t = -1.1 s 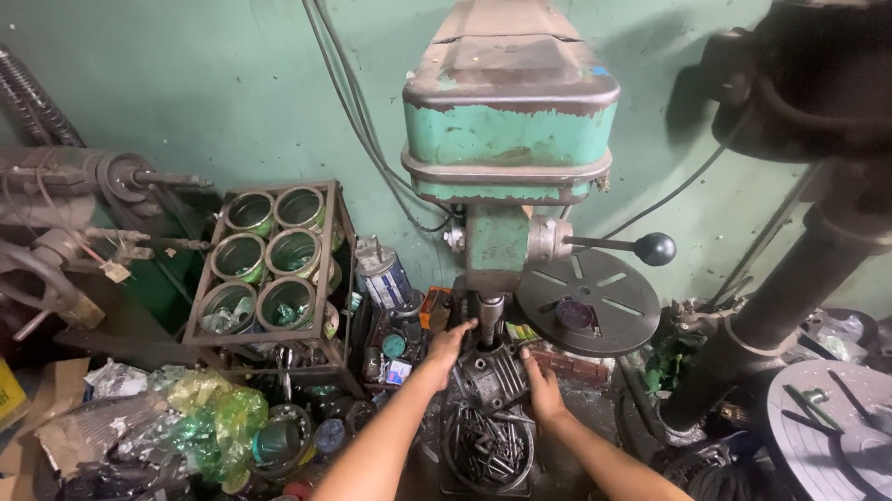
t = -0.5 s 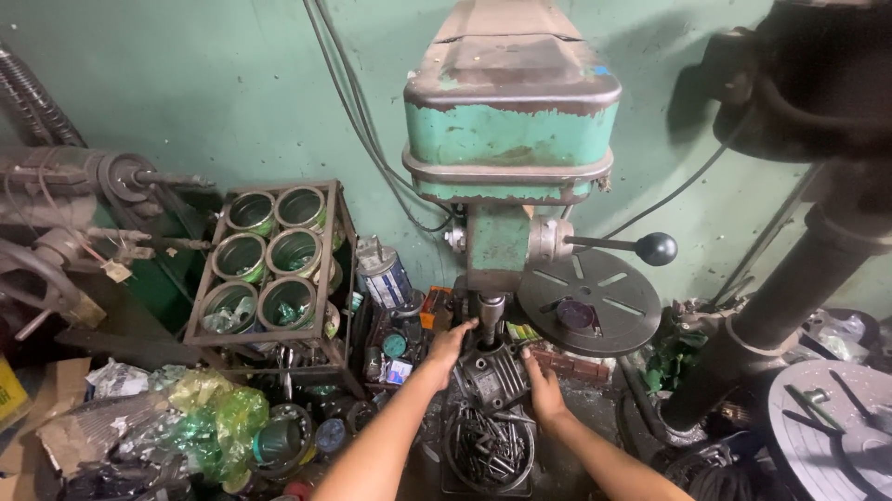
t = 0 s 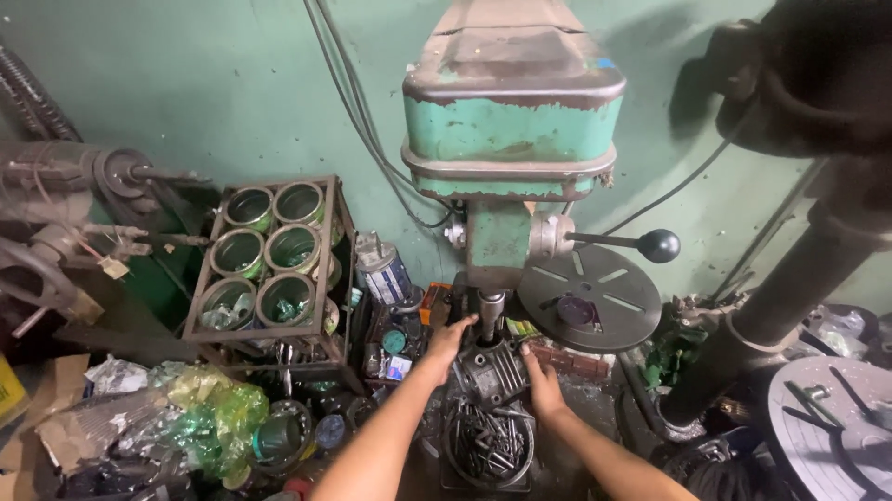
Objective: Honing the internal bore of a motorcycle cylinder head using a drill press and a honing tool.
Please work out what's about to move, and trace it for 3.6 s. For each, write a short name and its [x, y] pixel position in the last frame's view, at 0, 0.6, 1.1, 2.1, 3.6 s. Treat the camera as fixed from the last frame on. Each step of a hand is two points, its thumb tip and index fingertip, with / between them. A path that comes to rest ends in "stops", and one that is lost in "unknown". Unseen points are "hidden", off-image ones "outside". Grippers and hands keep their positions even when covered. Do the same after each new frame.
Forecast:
left hand: [474, 315]/[468, 324] [473, 319]/[468, 325] [474, 316]/[468, 324] [476, 316]/[467, 324] [434, 183]/[450, 168]

